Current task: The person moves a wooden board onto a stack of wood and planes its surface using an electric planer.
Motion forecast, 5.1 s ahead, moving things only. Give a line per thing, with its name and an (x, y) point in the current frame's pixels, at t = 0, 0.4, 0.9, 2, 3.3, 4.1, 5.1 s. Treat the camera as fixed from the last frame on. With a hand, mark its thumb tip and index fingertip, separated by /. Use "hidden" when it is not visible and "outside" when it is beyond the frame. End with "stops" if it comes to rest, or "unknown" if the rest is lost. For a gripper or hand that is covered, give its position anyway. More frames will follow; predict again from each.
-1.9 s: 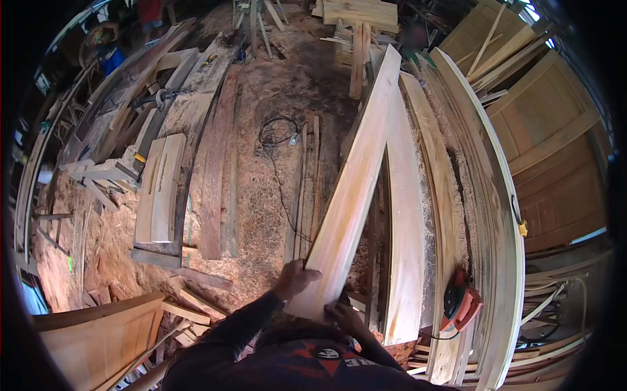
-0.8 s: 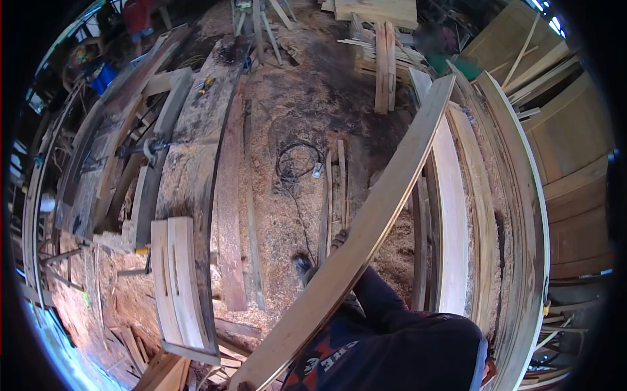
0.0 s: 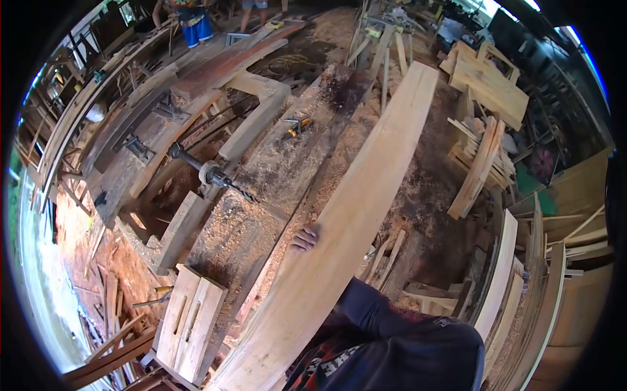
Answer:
pale smooth wooden board: (348, 227) (325, 160) (288, 162) (268, 193) (367, 316) stops
yellowish knotty wooden board: (507, 318) (507, 318) (507, 318) (507, 318) (507, 318) outside outside
left hand: (261, 354)/(248, 339) (275, 351)/(255, 341) (282, 288)/(260, 269) (279, 302)/(275, 282) outside outside outside
right hand: (334, 260)/(318, 264) (324, 206)/(310, 213) (334, 147)/(343, 151) (367, 360)/(367, 360) unknown

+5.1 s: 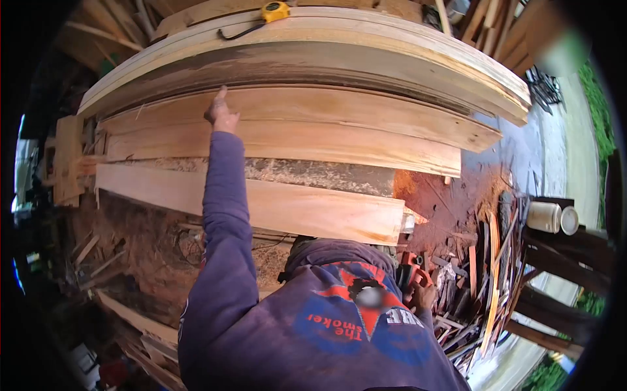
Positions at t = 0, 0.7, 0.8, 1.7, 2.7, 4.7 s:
yellowish knotty wooden board: (299, 106) (287, 121) (286, 125) (280, 197) (247, 178) (247, 178)
red electric planer: (413, 277) hidden hidden hidden (448, 252) (227, 211)
left hand: (226, 86)/(222, 95) (231, 127)/(228, 127) (232, 145)/(231, 143) (228, 216)/(228, 209) (332, 231)/(327, 220) (255, 301)/(244, 298)
right hand: (414, 283)/(419, 273) (402, 267)/(408, 263) (404, 267)/(410, 264) (413, 273)/(418, 269) (461, 290)/(465, 273) (230, 207)/(226, 208)

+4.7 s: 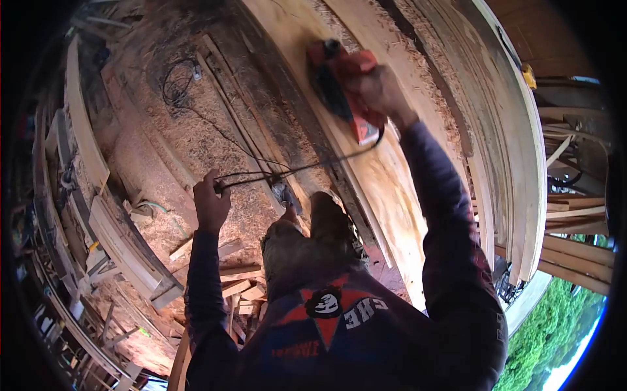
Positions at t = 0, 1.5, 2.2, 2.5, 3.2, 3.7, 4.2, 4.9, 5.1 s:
red electric planer: (345, 86) outside outside (376, 118) (344, 51) outside outside outside outside
black power cord: (269, 175) (214, 118) (214, 169) (230, 169) (217, 132) (210, 102) (204, 78) (201, 63) (201, 87)
left hand: (224, 189)/(217, 173) (166, 151)/(164, 147) (181, 200)/(179, 194) (193, 164)/(190, 159) (195, 129)/(192, 127) (170, 121)/(168, 118) (171, 120)/(170, 123) (175, 110)/(173, 109) (173, 121)/(172, 121)
right hand: (358, 89)/(350, 84) outside outside (380, 144)/(385, 136) (342, 65)/(348, 61) outside outside outside outside

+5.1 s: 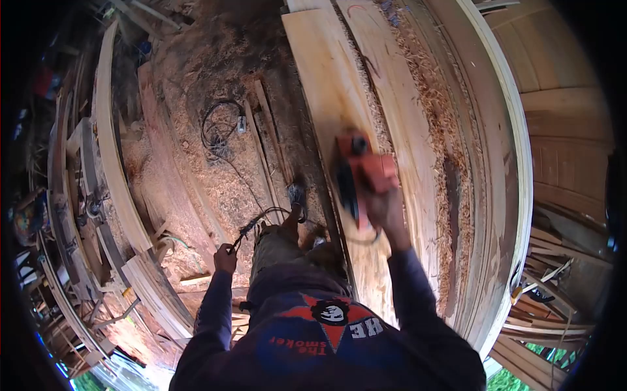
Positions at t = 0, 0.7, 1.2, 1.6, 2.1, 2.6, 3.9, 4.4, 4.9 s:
red electric planer: (364, 178) (379, 235) (324, 49) (314, 33) (382, 254) (382, 281) (348, 159) (383, 342) (364, 230)
black power cord: (261, 216) (290, 239) (251, 142) (254, 154) (264, 246) (291, 264) (266, 226) (274, 264) (272, 248)
left hand: (234, 249)/(232, 246) (264, 242)/(264, 236) (236, 202)/(233, 200) (234, 216)/(228, 212) (241, 252)/(235, 247) (270, 272)/(266, 265) (238, 261)/(232, 257) (286, 296)/(285, 287) (243, 276)/(238, 273)
right hand: (361, 184)/(363, 176) (371, 255)/(379, 247) (317, 38)/(320, 40) (309, 18)/(314, 22) (376, 267)/(378, 259) (374, 300)/(380, 296) (344, 158)/(348, 148) (377, 357)/(382, 355) (355, 242)/(364, 233)

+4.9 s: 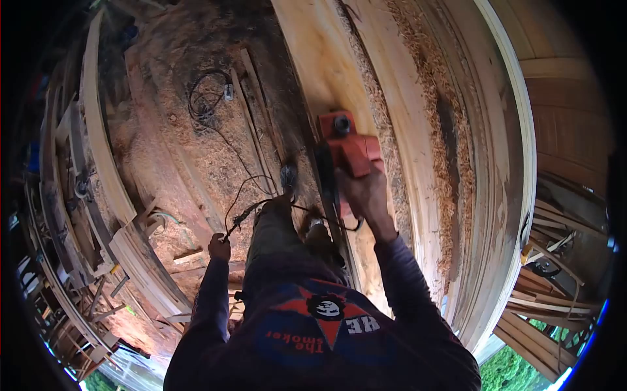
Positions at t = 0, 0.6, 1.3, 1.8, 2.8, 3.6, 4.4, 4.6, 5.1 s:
red electric planer: (350, 158) (293, 16) (383, 275) (370, 163) (317, 18) (399, 296) (358, 52) (330, 21) (385, 209)
black power cord: (257, 205) (247, 156) (261, 244) (272, 202) (266, 157) (293, 259) (268, 161) (268, 147) (275, 228)
left hand: (227, 238)/(222, 235) (229, 214)/(224, 211) (250, 240)/(245, 233) (241, 229)/(235, 225) (239, 212)/(234, 206) (286, 258)/(285, 246) (246, 203)/(242, 205) (250, 197)/(245, 199) (250, 262)/(246, 260)
right hand: (339, 171)/(350, 163) outside (375, 298)/(382, 295) (362, 181)/(370, 173) outside (393, 316)/(399, 312) (343, 29)/(348, 31) outside/(341, 0) (380, 201)/(382, 194)

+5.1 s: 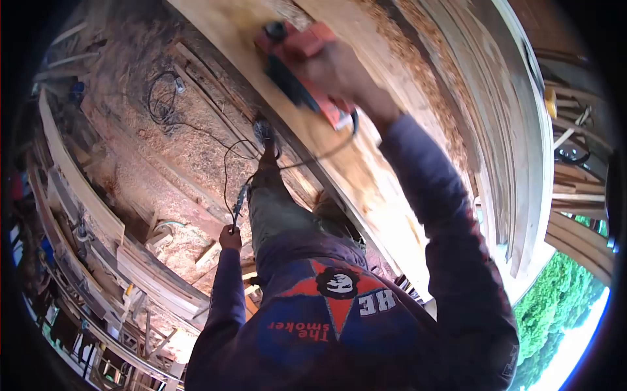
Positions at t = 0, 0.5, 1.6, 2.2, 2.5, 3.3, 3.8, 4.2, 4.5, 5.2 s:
red electric planer: (304, 70) (429, 263) (420, 199) (444, 244) (421, 182) (434, 277) (402, 190) (379, 146) (425, 259) (413, 253)
black power cord: (250, 180) (263, 231) (271, 212) (299, 258) (292, 226) (307, 258) (281, 225) (247, 209) (299, 256) (291, 256)
left hand: (236, 226)/(232, 225) (284, 246)/(279, 240) (239, 243)/(234, 242) (300, 258)/(296, 251) (274, 248)/(268, 245) (314, 265)/(308, 258) (265, 254)/(260, 251) (240, 262)/(235, 261) (275, 271)/(270, 266) (279, 270)/(275, 266)
right hand: (286, 61)/(291, 55) (427, 283)/(431, 277) (409, 216)/(411, 204) (441, 267)/(444, 257) (408, 193)/(404, 185) (434, 298)/(437, 291) (391, 212)/(388, 198) (358, 156)/(354, 146) (423, 280)/(425, 269) (409, 279)/(411, 266)

